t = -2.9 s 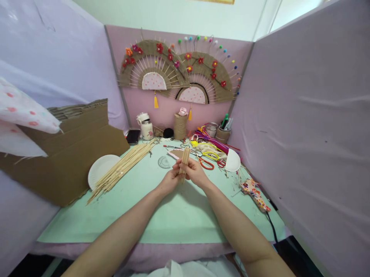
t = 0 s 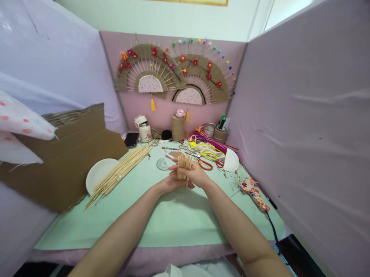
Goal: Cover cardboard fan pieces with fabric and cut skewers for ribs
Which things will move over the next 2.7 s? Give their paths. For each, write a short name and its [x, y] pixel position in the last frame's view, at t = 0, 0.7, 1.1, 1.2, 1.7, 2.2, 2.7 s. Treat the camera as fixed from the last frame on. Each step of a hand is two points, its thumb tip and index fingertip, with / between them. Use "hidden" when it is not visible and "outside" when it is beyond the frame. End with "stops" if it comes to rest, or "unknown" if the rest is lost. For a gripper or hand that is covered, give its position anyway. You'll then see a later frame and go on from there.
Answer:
right hand: [177, 169]/[172, 162] [176, 167]/[173, 170] [183, 161]/[176, 158] [183, 161]/[175, 160] [179, 169]/[173, 157] [177, 162]/[175, 168] [177, 160]/[177, 166]

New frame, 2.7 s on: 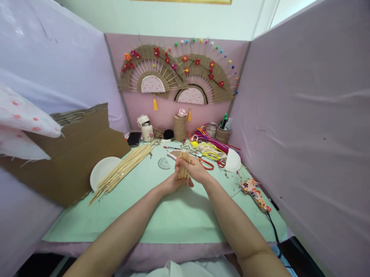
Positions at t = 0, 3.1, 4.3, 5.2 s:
left hand: [192, 181]/[193, 184] [191, 176]/[189, 176] [185, 169]/[189, 164] [184, 169]/[188, 164]

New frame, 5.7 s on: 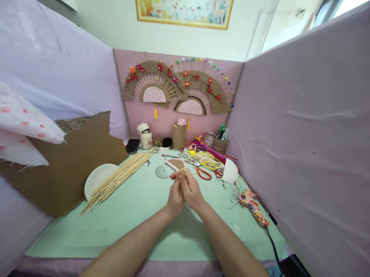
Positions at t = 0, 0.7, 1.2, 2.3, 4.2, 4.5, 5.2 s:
bundle of short wooden skewers: [183, 174] [198, 180] [207, 182] [199, 189] [198, 192] [196, 194] [195, 195]
fabric-edged cardboard semicircle: [176, 164] [176, 164] [179, 165] hidden hidden [171, 175] [175, 175]
fabric-edged cardboard semicircle: hidden [178, 171] [178, 171] hidden hidden [173, 186] [172, 184]
left hand: [184, 180]/[189, 178] [195, 190]/[196, 190] [173, 172]/[175, 160] unknown
right hand: [181, 174]/[174, 177] [206, 164]/[202, 172] [218, 159]/[217, 168] [207, 161]/[206, 169] [201, 163]/[202, 170] [196, 166]/[197, 172] [191, 168]/[194, 175]

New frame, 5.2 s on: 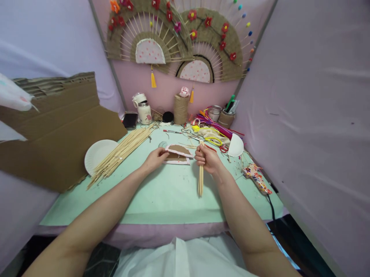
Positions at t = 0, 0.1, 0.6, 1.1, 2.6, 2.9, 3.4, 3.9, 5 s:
bundle of short wooden skewers: [201, 169] [201, 169] [200, 171] [199, 173] [170, 148] [170, 148] [176, 137] [160, 147] [160, 150]
fabric-edged cardboard semicircle: [179, 150] [179, 150] [179, 151] [144, 144] [142, 148] stops
fabric-edged cardboard semicircle: [176, 158] [176, 158] [176, 158] [179, 160] [180, 175] [178, 178] [186, 182] stops
left hand: [167, 152]/[167, 154] [167, 153]/[167, 154] [172, 160]/[169, 153] [145, 148]/[137, 141] [172, 149]/[172, 152] [165, 154]/[166, 152] [170, 143]/[171, 138] [155, 154]/[154, 149] [163, 142]/[165, 145]
right hand: [198, 143]/[200, 150] [197, 143]/[200, 150] [194, 146]/[197, 152] [194, 149]/[196, 153] [180, 167]/[180, 160] [176, 188]/[173, 165] [175, 187]/[173, 165] [175, 187]/[173, 165] [177, 192]/[174, 166]

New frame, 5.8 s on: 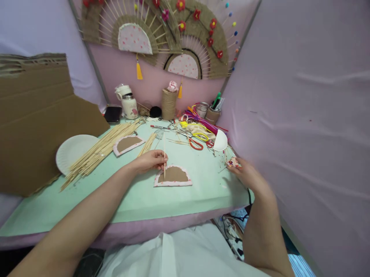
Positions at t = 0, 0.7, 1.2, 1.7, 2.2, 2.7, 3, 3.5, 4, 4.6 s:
single wooden skewer: [165, 159] [166, 161] [166, 160] [158, 162] [183, 204] stops
floral hot glue gun: [236, 165] [239, 162] [197, 161] [188, 162] [184, 162] [180, 164] [180, 164] stops
left hand: [170, 160]/[166, 161] [171, 163]/[166, 163] [172, 164]/[167, 164] [165, 160]/[163, 160] [176, 187]/[173, 187] [171, 187]/[173, 187] stops
right hand: [228, 166]/[231, 159] [234, 166]/[237, 166] [195, 164]/[193, 170] [185, 163]/[190, 174] [184, 163]/[190, 174] [178, 166]/[189, 177] [178, 167]/[190, 177] [178, 166]/[191, 177] [179, 166]/[191, 176] [176, 165]/[191, 173]

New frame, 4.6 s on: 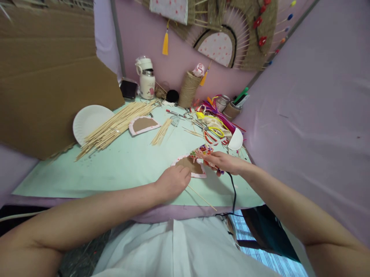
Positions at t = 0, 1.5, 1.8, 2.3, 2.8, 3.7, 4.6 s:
single wooden skewer: [198, 195] [198, 195] [198, 193] [185, 121] [193, 136] [190, 142] [189, 142]
floral hot glue gun: [204, 154] [209, 148] [237, 155] [244, 166] [249, 170] stops
left hand: [186, 176]/[185, 178] [186, 177]/[186, 177] [185, 176]/[186, 178] [192, 122]/[198, 133] [201, 139]/[196, 147] [194, 147]/[185, 148] [190, 147]/[184, 149]
right hand: [199, 155]/[212, 166] [205, 152]/[210, 160] [231, 160]/[234, 164] [241, 165]/[244, 158] [192, 130]/[194, 133] [187, 137]/[189, 140] [187, 137]/[189, 141]

